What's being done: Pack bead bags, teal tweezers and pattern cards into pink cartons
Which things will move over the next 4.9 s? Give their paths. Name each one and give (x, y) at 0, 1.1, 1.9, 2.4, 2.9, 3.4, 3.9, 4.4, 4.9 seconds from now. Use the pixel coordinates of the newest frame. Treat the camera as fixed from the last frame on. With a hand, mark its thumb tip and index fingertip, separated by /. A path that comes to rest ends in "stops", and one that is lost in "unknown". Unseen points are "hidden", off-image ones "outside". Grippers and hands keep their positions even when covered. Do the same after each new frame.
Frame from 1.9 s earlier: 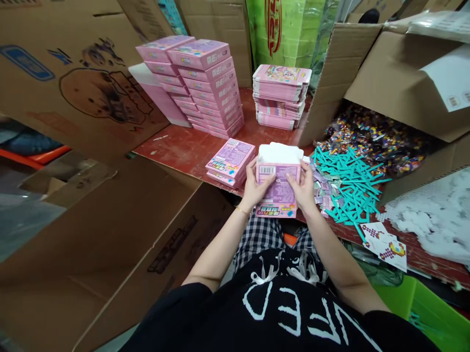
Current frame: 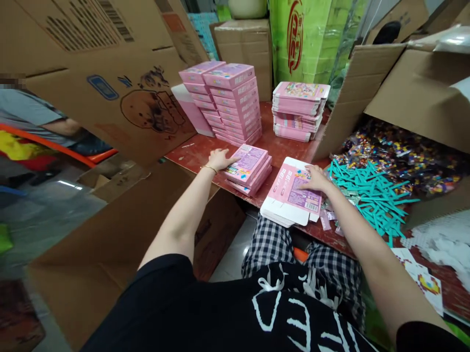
pink carton: (294, 191) (351, 266) (338, 273) (353, 238) (346, 274) (360, 266) (326, 247) (327, 249) (311, 221)
small lilac sachet: hidden hidden hidden hidden hidden hidden (343, 199) (363, 211) hidden
left hand: (245, 151)/(233, 142) (333, 263)/(334, 258) (347, 235)/(340, 234) (340, 225)/(326, 207) (335, 304)/(359, 250) (336, 273)/(333, 243) (322, 255)/(315, 236) (327, 254)/(318, 235) unknown
right hand: (297, 187)/(304, 169) (365, 257)/(413, 251) (362, 243)/(356, 241) (388, 294)/(382, 262) (396, 281)/(376, 264) (365, 226)/(357, 222) (340, 207)/(344, 202) (367, 206)/(358, 203) (377, 189)/(371, 187)

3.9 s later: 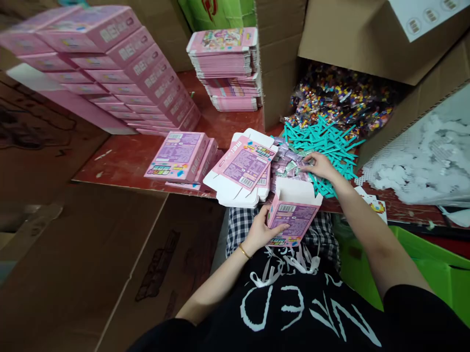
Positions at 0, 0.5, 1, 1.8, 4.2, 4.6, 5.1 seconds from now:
pink carton: (292, 217) (293, 219) (272, 200) (239, 169) stops
small lilac sachet: (302, 164) (313, 173) hidden hidden hidden hidden hidden
bag of coloured beads: hidden hidden hidden (297, 170) (302, 200) (304, 209) (298, 211)
pattern card: hidden hidden hidden hidden (364, 198) (300, 193) (295, 192)
white pegboard: hidden hidden hidden hidden (419, 168) (388, 169) (347, 170)
right hand: (301, 173)/(304, 166) (315, 167)/(308, 166) (327, 145)/(323, 144) (308, 152)/(318, 155) (409, 160)/(410, 161) (331, 187)/(336, 184) (337, 183)/(343, 172)

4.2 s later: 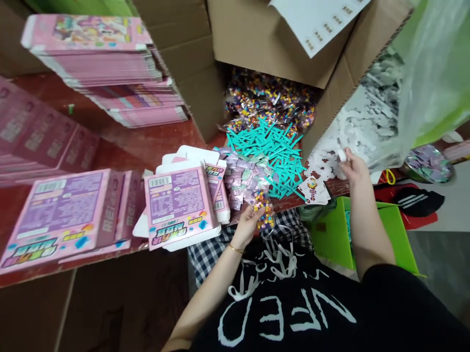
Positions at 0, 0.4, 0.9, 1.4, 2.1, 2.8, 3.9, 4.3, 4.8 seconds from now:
pink carton: (178, 204) (178, 204) (178, 204) (178, 204) (183, 227) (244, 273) (250, 273) (95, 252) (31, 216)
pink carton: (214, 179) (214, 179) (214, 179) (214, 179) (214, 179) (214, 179) (214, 179) (214, 179) (200, 190)
bag of coloured beads: (264, 212) (268, 220) (263, 224) (257, 234) hidden hidden hidden hidden hidden
pattern card: (314, 189) (260, 202) (256, 203) (251, 207) (168, 183) hidden hidden hidden hidden
white pegboard: (342, 155) (323, 163) (293, 174) (254, 189) (133, 186) hidden hidden hidden hidden
teal tweezers: hidden hidden (300, 174) (256, 204) (165, 176) hidden hidden hidden hidden
left hand: (266, 207)/(266, 203) (266, 212)/(260, 204) (263, 214)/(258, 206) (257, 229)/(242, 202) (180, 224)/(146, 205) (222, 262)/(212, 262) (234, 262)/(214, 256) (28, 300)/(17, 277) (149, 223)/(112, 202)
right hand: (334, 151)/(335, 151) (286, 188)/(290, 184) (290, 183)/(292, 171) (253, 212)/(249, 182) (163, 189)/(149, 169) (243, 244)/(241, 223) (246, 260)/(235, 249) (239, 220)/(237, 210) (194, 180)/(198, 169)

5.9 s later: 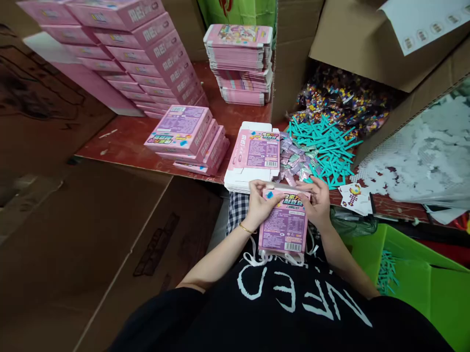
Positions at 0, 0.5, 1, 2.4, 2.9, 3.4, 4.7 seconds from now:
pink carton: (285, 223) (286, 225) (307, 205) (276, 185) (248, 158) stops
white pegboard: hidden hidden hidden hidden (365, 179) (316, 178) (289, 185)
pattern card: hidden hidden hidden hidden hidden (363, 183) (340, 89)
left hand: (286, 195)/(270, 185) (288, 202)/(277, 194) (280, 203)/(261, 170) (286, 188)/(270, 164) (258, 158)/(236, 122) (326, 178)/(323, 181) (296, 188)/(298, 188)
right hand: (300, 194)/(301, 182) (300, 200)/(290, 195) (350, 218)/(332, 218) (352, 166)/(351, 165) (361, 181)/(374, 182) (330, 199)/(340, 185) (344, 81)/(339, 91)

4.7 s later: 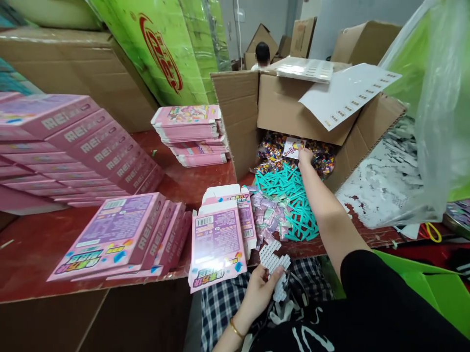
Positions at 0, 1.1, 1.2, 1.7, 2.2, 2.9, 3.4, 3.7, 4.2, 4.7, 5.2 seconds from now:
pink carton: (217, 244) (217, 244) (217, 244) (217, 244) (217, 244) (217, 244) (223, 241) (225, 249) (257, 314) (273, 329) (270, 312)
white pegboard: (274, 264) (305, 272) (305, 274) (294, 269) (286, 268) (286, 300) (222, 187) (203, 200) hidden hidden hidden
pattern card: (293, 148) (308, 242) (307, 240) (290, 242) (286, 242) (289, 260) (234, 184) (213, 207) (235, 279) hidden hidden
bag of coloured beads: (301, 154) (309, 262) (309, 263) (299, 261) (294, 262) (296, 289) (229, 195) hidden hidden hidden hidden
teal tweezers: hidden hidden hidden (310, 220) (312, 205) (293, 248) (235, 180) (219, 206) (253, 280) hidden hidden
left hand: (283, 268)/(285, 262) (304, 245)/(291, 228) (304, 244)/(296, 232) (295, 250)/(288, 240) (290, 248)/(284, 239) (297, 277)/(282, 248) (220, 252)/(186, 236) (224, 254)/(190, 239) (255, 318)/(217, 278) (274, 330)/(238, 283) (261, 304)/(241, 276)
right hand: (294, 143)/(293, 150) (309, 243)/(310, 239) (308, 243)/(306, 237) (305, 222)/(309, 216) (308, 208)/(313, 206) (303, 260)/(304, 236) (227, 184)/(234, 174) (211, 207)/(214, 191) (241, 281)/(242, 272) (280, 300)/(280, 301) (288, 288)/(285, 267)

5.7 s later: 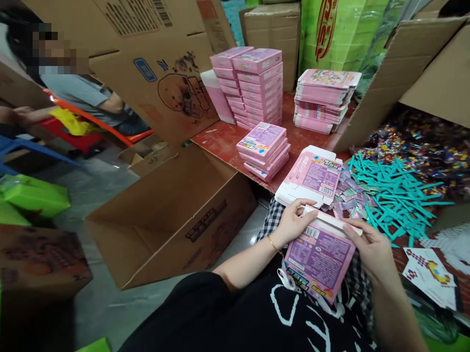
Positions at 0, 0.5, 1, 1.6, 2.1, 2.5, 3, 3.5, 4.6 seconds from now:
pink carton: (319, 256) (310, 248) (257, 132) stops
pink carton: (312, 177) (312, 177) (309, 179) (324, 176) (328, 239) (324, 250) (332, 254) (331, 253) (333, 240)
left hand: (320, 216)/(316, 211) (304, 241)/(298, 211) (257, 111)/(253, 98) (316, 200)/(306, 155) (335, 221)/(326, 199) (334, 222)/(320, 205) (343, 231)/(333, 219) (344, 230)/(332, 224) (331, 245)/(325, 212)
right hand: (342, 228)/(342, 223) (356, 225)/(354, 212) (311, 168)/(318, 159) (330, 184)/(334, 186) (358, 222)/(369, 206) (350, 226)/(356, 216) (358, 230)/(349, 226) (351, 241)/(351, 230) (362, 174)/(357, 172)

